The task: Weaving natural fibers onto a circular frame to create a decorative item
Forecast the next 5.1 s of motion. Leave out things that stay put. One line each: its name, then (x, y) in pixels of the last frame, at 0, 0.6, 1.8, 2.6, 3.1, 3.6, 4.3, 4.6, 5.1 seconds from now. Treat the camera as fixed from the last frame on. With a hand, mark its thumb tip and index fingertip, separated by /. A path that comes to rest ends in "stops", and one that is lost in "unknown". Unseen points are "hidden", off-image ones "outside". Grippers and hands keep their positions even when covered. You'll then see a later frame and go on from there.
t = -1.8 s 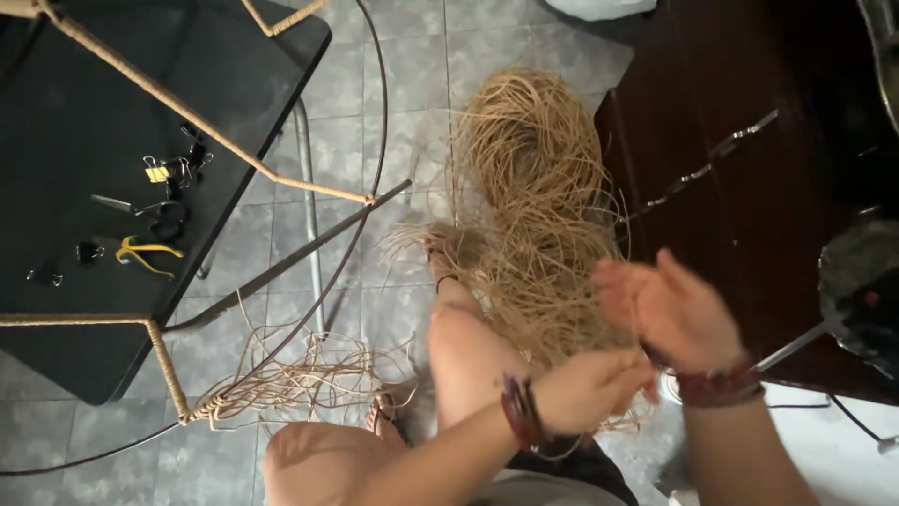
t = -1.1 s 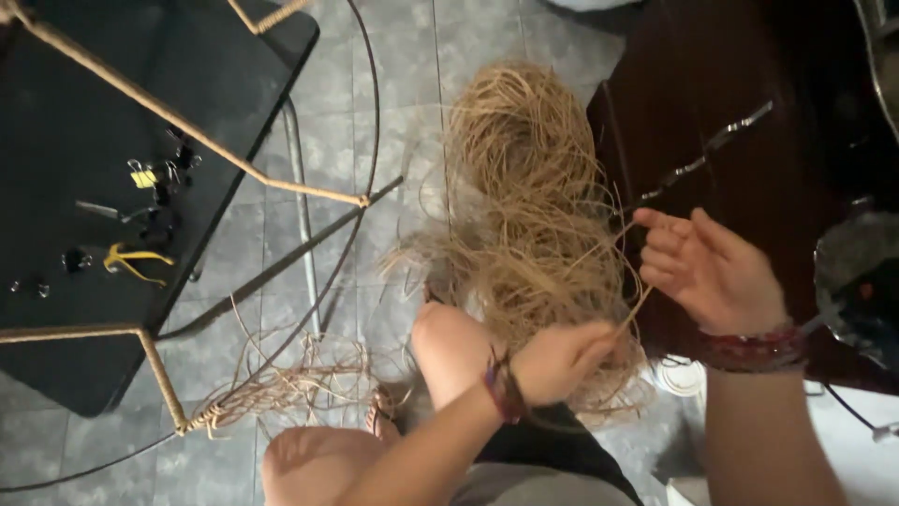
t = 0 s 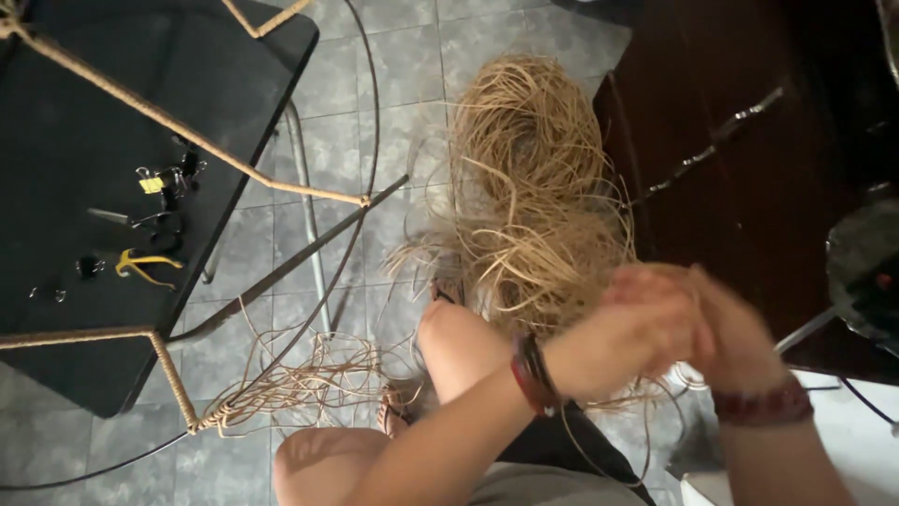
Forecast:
tan fiber strand: (667, 379) (647, 306) (501, 365) (470, 376) (393, 380) (393, 378) (410, 404) (401, 408) (343, 390)
left hand: (674, 333)/(689, 337) (623, 300)/(639, 327) (445, 315)/(478, 301) (316, 404)/(322, 393) (310, 492)/(293, 471) (316, 476)/(316, 469) (399, 453)/(347, 392) (381, 438)/(375, 437) (303, 427)/(305, 432)
right hand: (689, 286)/(671, 279) (639, 320)/(613, 303) (533, 356)/(573, 379) (505, 368)/(517, 369) (490, 340)/(502, 346) (472, 335)/(484, 336) (444, 390)/(438, 381) (444, 390)/(439, 386) (394, 367)/(400, 362)

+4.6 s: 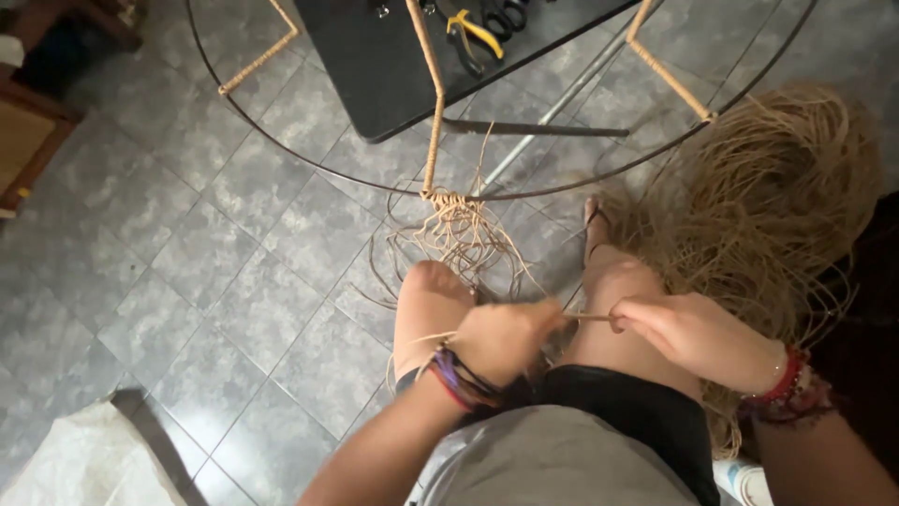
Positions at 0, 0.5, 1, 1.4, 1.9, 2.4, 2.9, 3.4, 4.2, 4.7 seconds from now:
tan fiber strand: (583, 318) (538, 266) (472, 265) (514, 247) (553, 262) (562, 261) (534, 263) (511, 276) (501, 273) (512, 278)
left hand: (562, 327)/(548, 322) (498, 268)/(486, 273) (500, 261)/(503, 240) (537, 243)/(521, 239) (555, 221)/(549, 225) (563, 266)/(554, 254) (550, 266)/(560, 263) (576, 322)/(574, 347) (567, 294)/(573, 306) (534, 303)/(546, 302)
right hand: (629, 333)/(619, 326) (590, 282)/(594, 281) (556, 204)/(535, 197) (536, 207)/(535, 187) (569, 255)/(573, 257) (565, 238)/(560, 242) (555, 228)/(553, 235) (552, 232)/(549, 235) (550, 230)/(551, 237) (535, 235)/(538, 234)

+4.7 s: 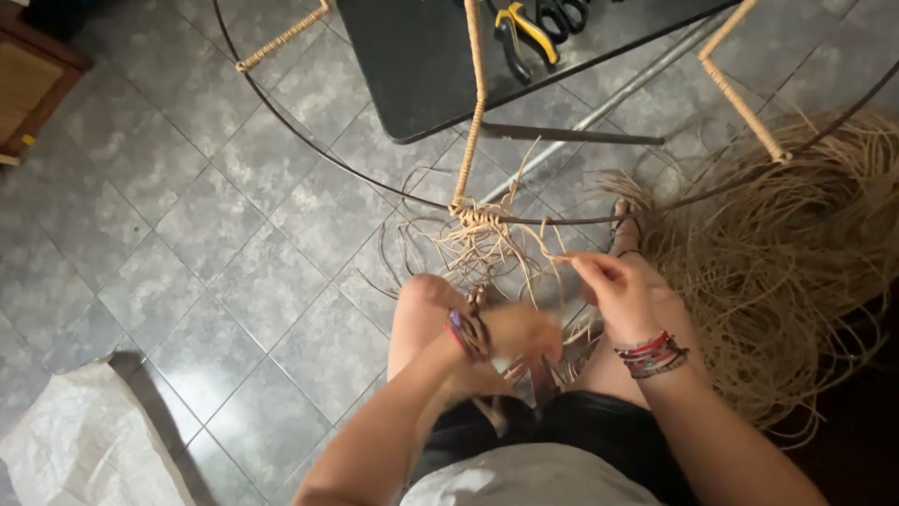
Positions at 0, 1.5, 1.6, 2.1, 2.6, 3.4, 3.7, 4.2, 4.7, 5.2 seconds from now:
tan fiber strand: (534, 302) (509, 265) (511, 266) (499, 310) (511, 312) (537, 250) (528, 248) (511, 274) hidden hidden
left hand: (554, 331)/(566, 330) (507, 177)/(504, 191) (501, 172)/(500, 186) (487, 241)/(507, 225) (546, 297)/(551, 311) (548, 250)/(542, 241) (547, 247)/(535, 232) (578, 319)/(540, 317) (670, 349)/(685, 340) (690, 348)/(697, 339)
right hand: (565, 263)/(568, 261) (560, 289)/(554, 281) (563, 293)/(556, 286) (558, 302)/(544, 295) (578, 265)/(575, 257) (545, 237)/(542, 235) (533, 240)/(529, 236) (541, 268)/(548, 229) (673, 381)/(686, 356) (680, 334)/(715, 319)

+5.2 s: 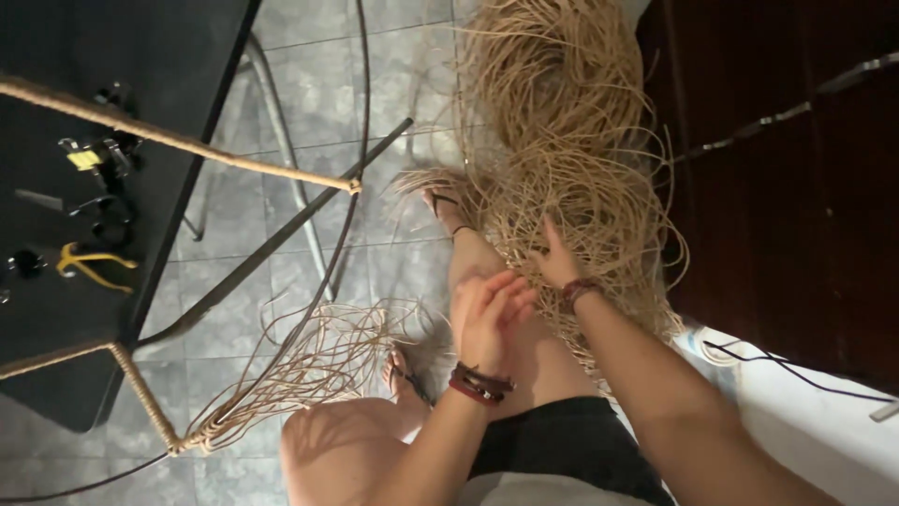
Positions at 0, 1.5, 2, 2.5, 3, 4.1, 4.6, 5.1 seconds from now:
tan fiber strand: hidden (615, 304) (661, 345) (671, 266) (656, 300) (667, 308) (683, 287) (711, 343)
left hand: (504, 288)/(509, 272) (530, 213)/(545, 214) (679, 380)/(674, 372) (674, 274)/(687, 315) (603, 254)/(636, 255) (599, 230)/(633, 226) (651, 342)/(669, 331) (682, 361)/(678, 368)
right hand: (532, 249)/(546, 215) (665, 323)/(666, 315) (644, 276)/(633, 262) (682, 329)/(632, 314) (664, 300)/(641, 325) (698, 318)/(681, 310) (698, 294)/(673, 321) (723, 264)/(687, 272)

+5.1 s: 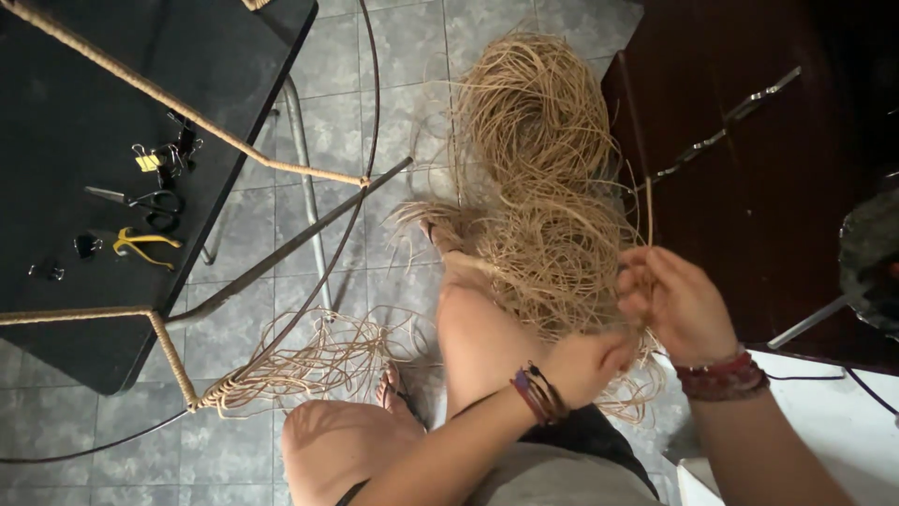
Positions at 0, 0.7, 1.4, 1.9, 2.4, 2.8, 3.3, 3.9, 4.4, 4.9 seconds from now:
tan fiber strand: (646, 326) (615, 319) (502, 338) (461, 339) (398, 369) (362, 460) (397, 414) (355, 439) (353, 380) (333, 386)
left hand: (625, 345)/(625, 354) (607, 332)/(615, 344) (484, 317)/(532, 297) (474, 385)/(490, 387) (330, 472)/(308, 428) (384, 449)/(329, 408) (359, 481)/(284, 413) (379, 429)/(333, 390) (251, 460)/(255, 447) (223, 470)/(229, 459)
right hand: (647, 259)/(621, 268) (611, 254)/(587, 257) (522, 344)/(525, 374) (496, 354)/(485, 346) (493, 336)/(507, 337) (410, 420)/(417, 411) (414, 406)/(399, 401) (394, 414)/(382, 398) (446, 339)/(450, 335) (421, 341)/(434, 338)

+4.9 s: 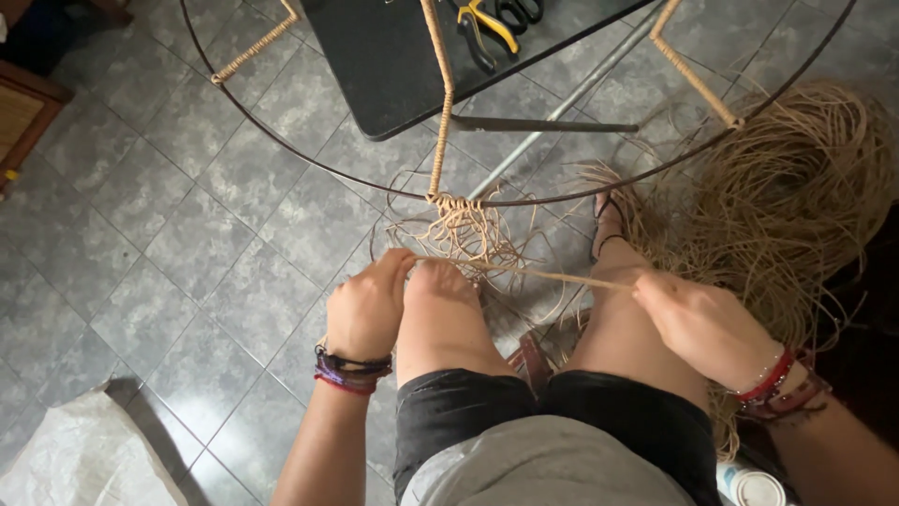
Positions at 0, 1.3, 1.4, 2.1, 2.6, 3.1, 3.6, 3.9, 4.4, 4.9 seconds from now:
tan fiber strand: (541, 274) (562, 237) (563, 246) (552, 258) (539, 258) (543, 291) (522, 294) (521, 279) (527, 290) (514, 263)
left hand: (409, 265)/(409, 260) (568, 268)/(560, 268) (570, 226)/(564, 223) (550, 269)/(542, 268) (526, 272)/(536, 280) (544, 341)/(537, 366) (567, 301)/(568, 311) (545, 252)/(558, 275) (552, 308)/(555, 330) (546, 353)/(536, 364)
right hand: (643, 299)/(657, 307) (573, 258)/(566, 247) (571, 252)/(575, 243) (554, 251)/(548, 255) (551, 250)/(548, 247) (548, 238)/(543, 239) (542, 241)/(538, 243) (544, 243)/(539, 247) (535, 246)/(531, 247) (535, 243)/(530, 250)

